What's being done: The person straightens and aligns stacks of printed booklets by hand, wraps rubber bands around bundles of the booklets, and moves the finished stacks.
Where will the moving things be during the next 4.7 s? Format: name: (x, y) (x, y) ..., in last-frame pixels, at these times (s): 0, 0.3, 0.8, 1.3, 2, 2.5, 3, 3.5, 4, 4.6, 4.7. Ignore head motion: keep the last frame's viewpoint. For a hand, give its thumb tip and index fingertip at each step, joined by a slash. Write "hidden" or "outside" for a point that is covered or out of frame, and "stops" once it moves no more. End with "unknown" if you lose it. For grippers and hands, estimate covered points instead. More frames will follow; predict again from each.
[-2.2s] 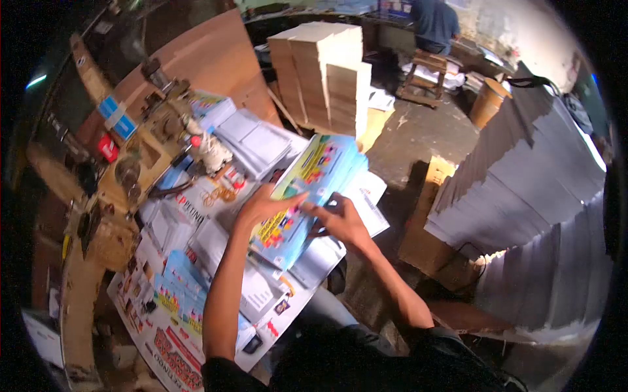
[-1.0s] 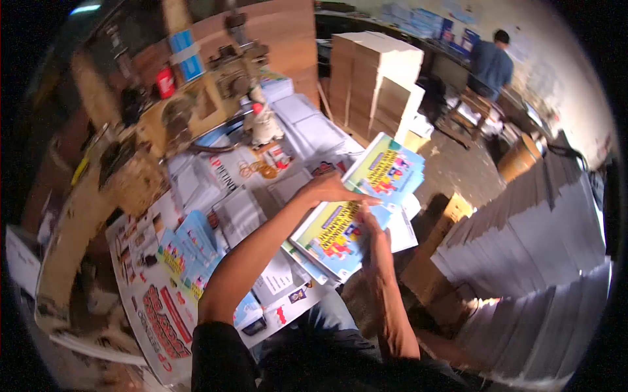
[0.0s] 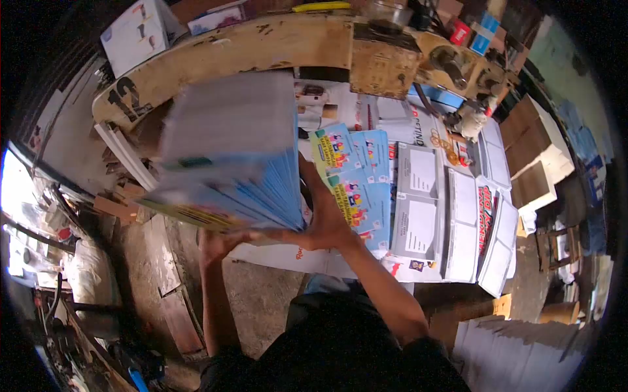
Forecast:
stack of blue printed booklets: (235, 171) (251, 180) (223, 216) (236, 216) (234, 210) (241, 215) (248, 208) (249, 213) stops
left hand: (257, 230)/(231, 203) (263, 246)/(250, 221) (245, 259)/(238, 241) (252, 265)/(215, 185) (222, 238)/(212, 192) (248, 240)/(223, 185) (255, 227)/(230, 188) (252, 229)/(229, 196) (229, 245)/(200, 203) (229, 243)/(202, 209) (228, 243)/(201, 210)
right hand: (272, 237)/(291, 152) (285, 258)/(295, 173) (279, 249)/(277, 179) (264, 231)/(243, 179) (289, 219)/(258, 167) (291, 223)/(267, 172) (268, 225)/(257, 176) (276, 216)/(263, 184) (287, 221)/(290, 172) (278, 228)/(260, 170) (261, 231)/(241, 176)

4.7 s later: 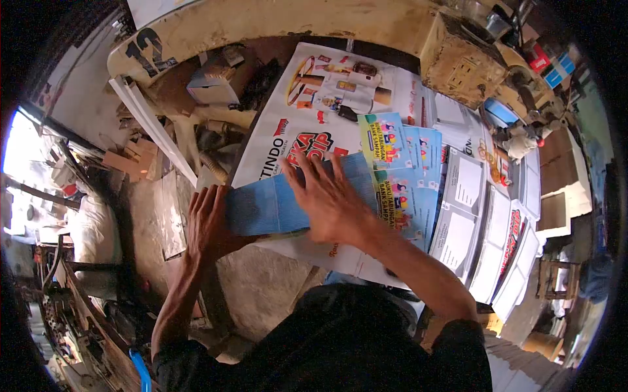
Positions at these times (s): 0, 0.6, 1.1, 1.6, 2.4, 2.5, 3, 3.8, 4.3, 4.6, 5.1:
stack of blue printed booklets: (283, 204) (283, 209) (281, 210) (271, 206) (284, 188) (271, 188) (268, 190) (287, 227) (274, 230) stops
left hand: (256, 232)/(229, 192) (205, 240)/(184, 188) (251, 258)/(280, 127) (248, 257)/(232, 206) (287, 255)/(295, 230) (287, 256)/(291, 227) (289, 261)/(277, 221) (223, 273)/(215, 218) (205, 257)/(232, 256) (226, 270)/(238, 266) (243, 284)/(236, 262)
right hand: (300, 226)/(288, 161) (320, 226)/(307, 172) (308, 253)/(320, 190) (308, 253)/(320, 189) outside/(361, 30) (234, 339)/(205, 93) (291, 242)/(284, 112) (345, 232)/(353, 179) (327, 208)/(329, 196) (325, 210)/(327, 197) (323, 213)/(333, 195)

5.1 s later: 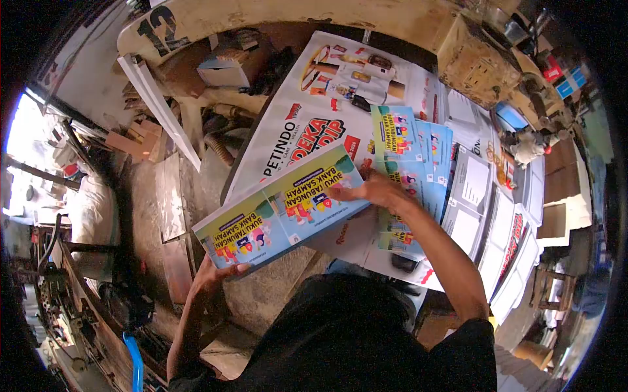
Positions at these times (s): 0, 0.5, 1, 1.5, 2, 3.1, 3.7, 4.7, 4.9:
stack of blue printed booklets: (280, 211) (277, 176) (289, 178) (287, 183) (296, 178) (273, 190) (303, 206) (310, 217) (314, 215)
left hand: (246, 269)/(240, 245) (209, 242)/(199, 206) (239, 215)/(224, 182) (222, 224)/(207, 191) (295, 229)/(292, 144) (269, 230)/(270, 200) (292, 211)/(329, 174) (287, 228)/(320, 191) (287, 227)/(318, 191)
right hand: (334, 199)/(343, 182) (345, 208)/(347, 149) (349, 200)/(348, 143) (345, 197)/(345, 152) (348, 197)/(345, 144) (313, 268)/(337, 201) (315, 250)/(347, 199) (352, 222)/(349, 189) (358, 213)/(340, 190)

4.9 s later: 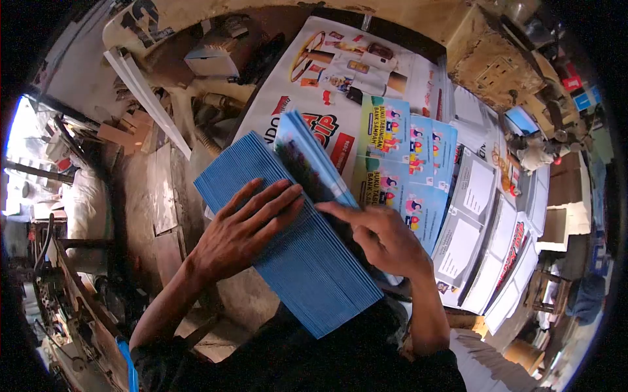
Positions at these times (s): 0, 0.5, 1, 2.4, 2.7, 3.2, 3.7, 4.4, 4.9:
left hand: (269, 238)/(301, 204) (268, 237)/(299, 205) (267, 236)/(291, 203) (263, 238)/(286, 207) (261, 239)/(279, 211) (260, 238)/(281, 210) (258, 238)/(275, 215) (253, 242)/(266, 225) (246, 256)/(258, 245)
right hand: (346, 232)/(326, 203) (330, 252)/(340, 217) (326, 249)/(325, 211) (320, 267)/(321, 220) (326, 247)/(320, 220) (315, 275)/(318, 231) (317, 271)/(319, 230) (317, 268)/(306, 217) (332, 232)/(349, 188)

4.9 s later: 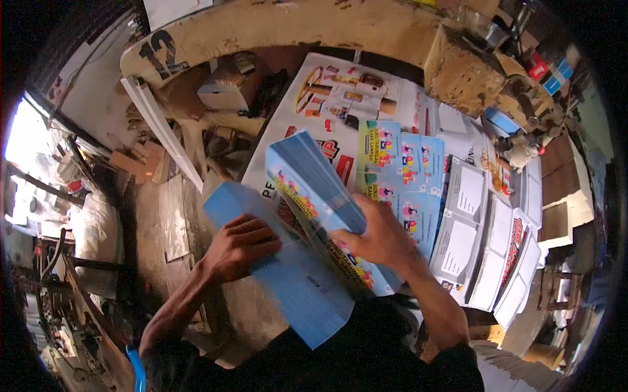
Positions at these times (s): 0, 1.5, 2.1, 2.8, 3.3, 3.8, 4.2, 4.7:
stack of blue printed booklets: (302, 238) (287, 192) (319, 203) (306, 201) (288, 187) (255, 162) (257, 188) (250, 191)
left hand: (264, 259)/(275, 247) (272, 267)/(246, 254) (299, 229)/(292, 168) (286, 226)/(277, 181) (321, 237)/(297, 200) (297, 246)/(264, 208) (294, 236)/(268, 202) (286, 235)/(262, 206)
right hand: (339, 233)/(351, 195) (308, 225)/(298, 160) (342, 246)/(332, 164) (375, 223)/(382, 167) (319, 230)/(266, 111) (274, 289)/(231, 186) (504, 164)/(506, 163) (485, 170)/(486, 163)

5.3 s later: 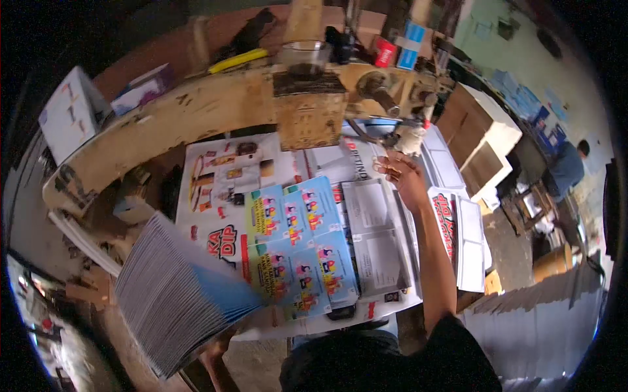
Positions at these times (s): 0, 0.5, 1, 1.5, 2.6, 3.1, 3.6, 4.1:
stack of blue printed booklets: (186, 294) (186, 284) (208, 274) (211, 269) (205, 282) (195, 321) (179, 301) (162, 305)
yellow rubber band: (386, 169) (162, 385) (194, 351) (233, 318) hidden hidden hidden hidden
left hand: (221, 322)/(197, 305) (215, 333)/(194, 303) (236, 322)/(194, 305) (242, 325)/(220, 306) (222, 323)/(210, 306) (205, 341)/(186, 322) (212, 338)/(187, 312) (192, 343)/(171, 313)
right hand: (394, 162)/(388, 153) outside/(97, 322) (210, 328)/(141, 240) (258, 295)/(171, 212) (251, 357)/(229, 349) (277, 315)/(244, 239) (244, 322)/(211, 258) (224, 332)/(190, 271)

